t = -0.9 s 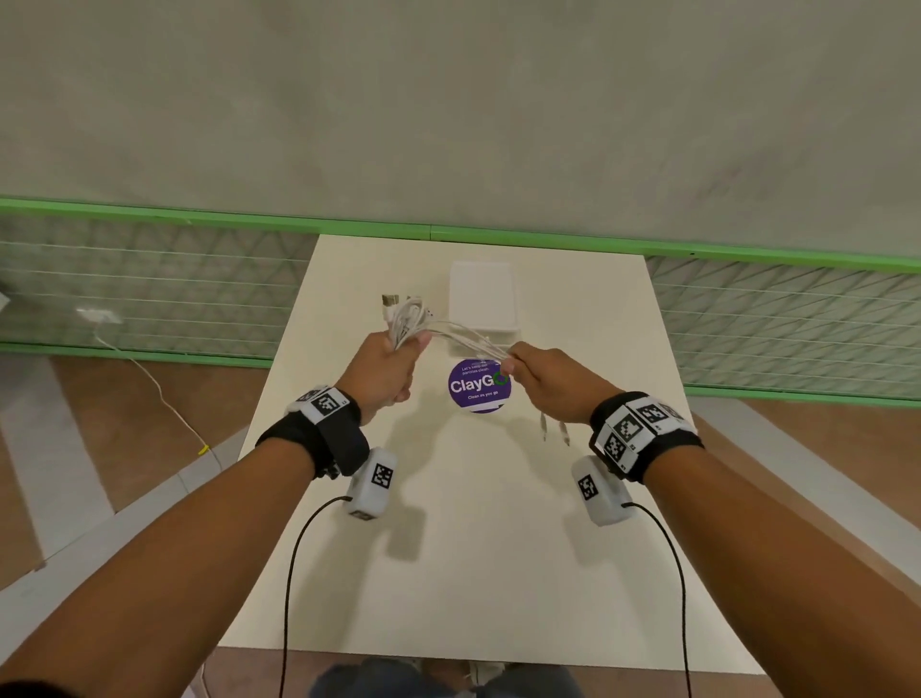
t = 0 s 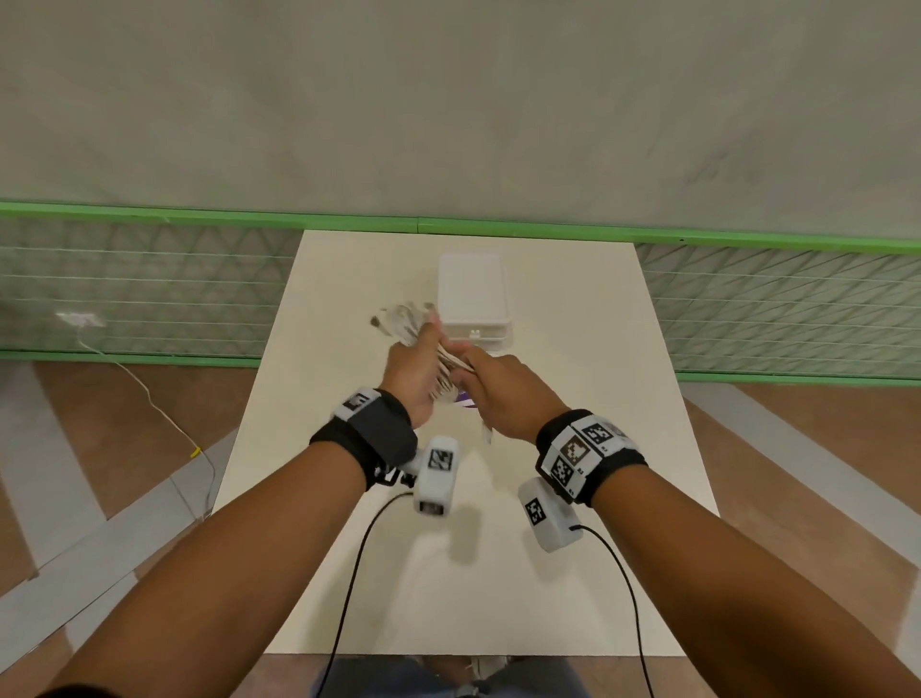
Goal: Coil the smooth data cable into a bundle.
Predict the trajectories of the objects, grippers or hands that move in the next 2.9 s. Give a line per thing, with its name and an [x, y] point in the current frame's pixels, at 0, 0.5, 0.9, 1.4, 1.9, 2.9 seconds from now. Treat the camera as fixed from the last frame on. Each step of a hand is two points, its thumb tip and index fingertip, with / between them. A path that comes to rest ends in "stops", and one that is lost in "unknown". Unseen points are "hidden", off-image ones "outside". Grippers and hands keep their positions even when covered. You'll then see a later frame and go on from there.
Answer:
white data cable bundle: [420, 337] [402, 320] [398, 326] [419, 326] [430, 337] [462, 334]
left hand: [439, 316]/[457, 344] [423, 296]/[419, 331] [424, 313]/[418, 346] [448, 314]/[458, 339] [458, 322]/[471, 335] [487, 329]/[496, 349]
right hand: [458, 370]/[456, 369] [447, 377]/[449, 399] [440, 397]/[442, 414] [430, 386]/[439, 336] [436, 384]/[424, 365] [472, 364]/[470, 361]

